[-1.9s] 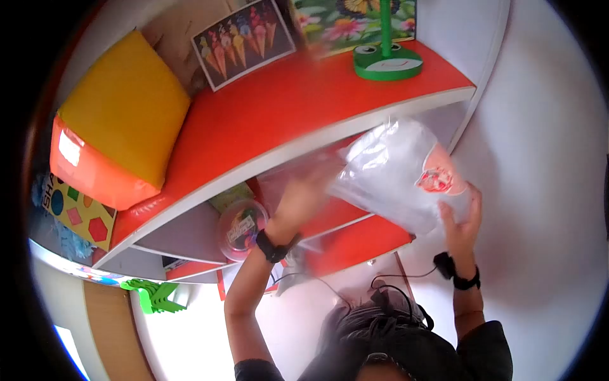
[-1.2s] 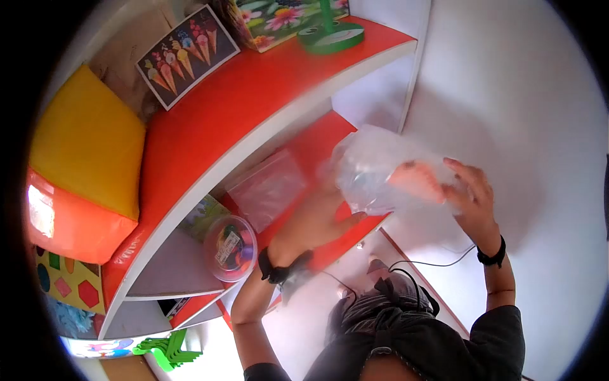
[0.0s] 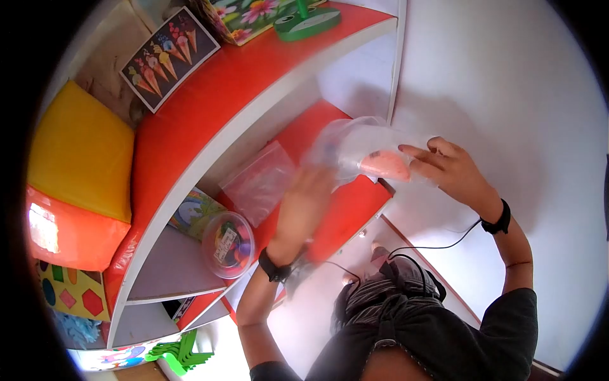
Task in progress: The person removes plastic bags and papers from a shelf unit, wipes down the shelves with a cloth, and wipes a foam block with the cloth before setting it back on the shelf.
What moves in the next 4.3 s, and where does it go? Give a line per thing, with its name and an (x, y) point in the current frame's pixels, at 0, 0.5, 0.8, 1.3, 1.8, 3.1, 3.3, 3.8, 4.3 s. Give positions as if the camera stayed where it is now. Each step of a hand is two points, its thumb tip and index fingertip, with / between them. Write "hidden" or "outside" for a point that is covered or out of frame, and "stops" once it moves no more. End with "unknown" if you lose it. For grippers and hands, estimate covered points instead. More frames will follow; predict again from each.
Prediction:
clear plastic bag with pink label: (362, 154) (320, 192) (357, 202) (340, 194) (329, 114) (326, 126) (329, 130) stops
round clear tub of colorful toys: (228, 245) (228, 245) (228, 245) (228, 245) (228, 245) (228, 245) (228, 245) (228, 245) (253, 186)
left hand: (330, 188)/(334, 175) (348, 193)/(353, 178) (360, 180)/(363, 170) (407, 242)/(420, 231) (343, 185)/(343, 159) (358, 133)/(334, 116) (356, 135)/(334, 114) (227, 274)/(215, 278) (243, 215)/(240, 208)
right hand: (428, 170)/(417, 167) (388, 183)/(374, 162) (402, 181)/(388, 177) (379, 204)/(381, 183) (353, 119)/(345, 119) (361, 181)/(360, 184) (367, 177)/(365, 180) (259, 232)/(263, 233) (269, 182)/(272, 184)

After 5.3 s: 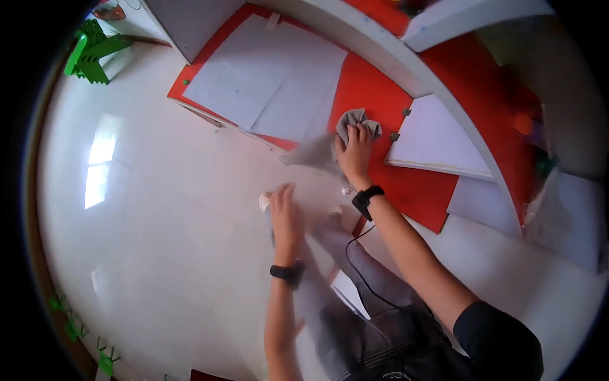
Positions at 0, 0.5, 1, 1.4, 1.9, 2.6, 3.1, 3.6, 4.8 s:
grey cloth: (344, 136) (348, 146) (354, 145) stops
stack of white worksheets: (266, 81) (266, 81) (261, 74) (287, 75) (307, 91) (222, 101) (225, 118) (248, 67) (231, 64)
left hand: (297, 205)/(295, 185) (299, 158)/(293, 135) (221, 92)/(199, 81) (263, 111)/(248, 91) (194, 99)/(188, 84) (211, 118)/(216, 116) (211, 136)/(216, 134) (188, 101)/(183, 95) (218, 91)/(204, 84)
right hand: (339, 138)/(350, 124) (349, 141)/(358, 127) (304, 109)/(327, 96) (320, 93)/(335, 94) (336, 110)/(348, 104) (246, 116)/(259, 86) (273, 111)/(281, 94) (290, 62)/(293, 55) (306, 55)/(318, 42)

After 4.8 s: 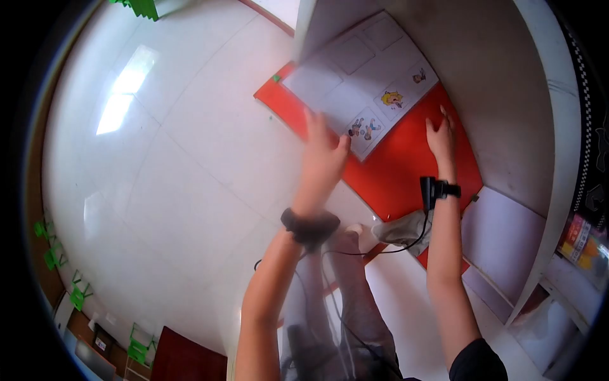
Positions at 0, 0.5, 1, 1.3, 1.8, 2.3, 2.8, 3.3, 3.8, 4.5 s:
clear plastic bag with pink label: (538, 320) (538, 320) (538, 320) (538, 320) (538, 320) (536, 318) (542, 314) (548, 321) (542, 321) (545, 332)
left hand: (337, 133)/(317, 110) (281, 77)/(278, 68) (446, 354)/(479, 345) outside/(506, 380) (499, 372)/(505, 372) (515, 332)/(534, 323) (539, 330)/(544, 325) (549, 341)/(561, 338) (535, 346)/(544, 343) (551, 334)/(560, 326)
right hand: (427, 118)/(442, 108) (413, 172)/(415, 164) (432, 322)/(431, 306) (503, 353)/(495, 356) (522, 356)/(521, 355) (518, 344)/(520, 336) (523, 337)/(525, 330) (536, 331)/(532, 327) (533, 320)/(538, 317) (523, 345)/(537, 342)

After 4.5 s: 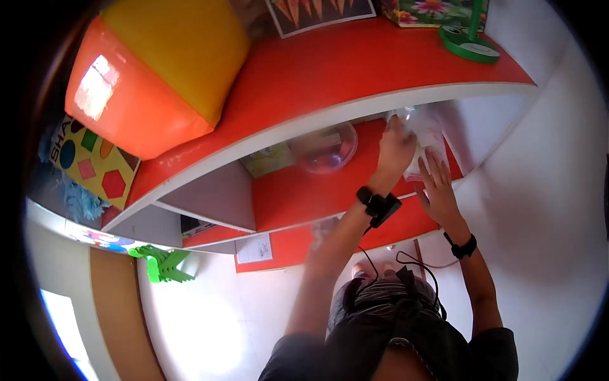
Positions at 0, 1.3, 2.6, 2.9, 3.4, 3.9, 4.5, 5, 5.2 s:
clear plastic bag with pink label: (419, 141) (432, 145) (425, 148) stops
grey cloth: (324, 233) (325, 240) (322, 251) (355, 241) (355, 210) (373, 168) (421, 224) (389, 229) (363, 243)
left hand: (410, 135)/(403, 116) (338, 261)/(340, 253) (329, 265)/(328, 259) (356, 260)/(354, 246) (370, 220)/(362, 211) (393, 175)/(390, 171) (428, 234)/(428, 225) (375, 240)/(377, 234) (343, 257)/(346, 250)
right hand: (420, 185)/(418, 161) (440, 178)/(445, 160) (324, 258)/(319, 244) (361, 240)/(358, 234) (365, 215)/(363, 205) (388, 175)/(391, 168) (430, 229)/(437, 226) (378, 236)/(383, 220) (349, 251)/(351, 234)

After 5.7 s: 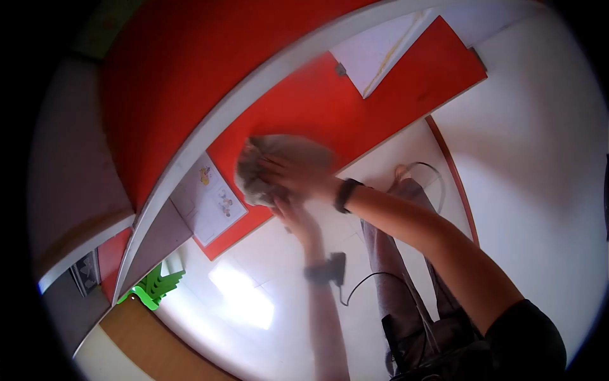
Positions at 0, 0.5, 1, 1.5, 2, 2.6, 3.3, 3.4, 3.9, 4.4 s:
grey cloth: (278, 170) (309, 156) (342, 142) (285, 86) (372, 139) (397, 46) (465, 85) (455, 103) (534, 252) hidden
left hand: (289, 195)/(271, 192) (259, 102)/(250, 85) (352, 180)/(335, 164) (271, 109)/(261, 103) (383, 185)/(368, 163) (411, 80)/(388, 59) (472, 129)/(468, 101) (449, 154)/(445, 128) (485, 285)/(521, 257) unknown
right hand: (275, 194)/(259, 178) (261, 88)/(262, 63) (348, 163)/(342, 136) (277, 104)/(274, 85) (388, 158)/(383, 141) (402, 58)/(395, 37) (472, 106)/(465, 85) (470, 113)/(459, 102) (570, 258)/(569, 224) unknown

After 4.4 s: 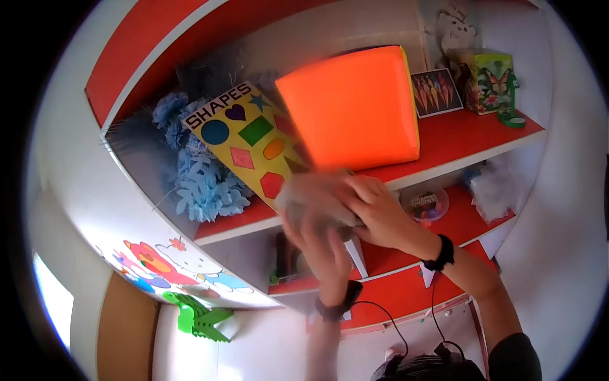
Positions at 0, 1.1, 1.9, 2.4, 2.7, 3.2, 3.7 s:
grey cloth: (319, 200) (485, 157) (479, 153) (437, 215) (407, 289) (446, 204) (448, 193)
large yellow and orange foam block: (350, 110) (350, 110) (356, 98) (307, 163) (277, 209) (270, 167) (306, 149)
left hand: (331, 228)/(309, 205) (495, 144)/(476, 107) (376, 153)/(338, 76) (260, 227)/(246, 209) (271, 253)/(258, 242) (260, 244)/(247, 234) (256, 220)/(240, 206)
right hand: (352, 224)/(338, 192) (499, 153)/(496, 136) (493, 148)/(493, 135) (415, 178)/(421, 150) (408, 268)/(407, 257) (424, 228)/(435, 191) (442, 175)/(444, 152)

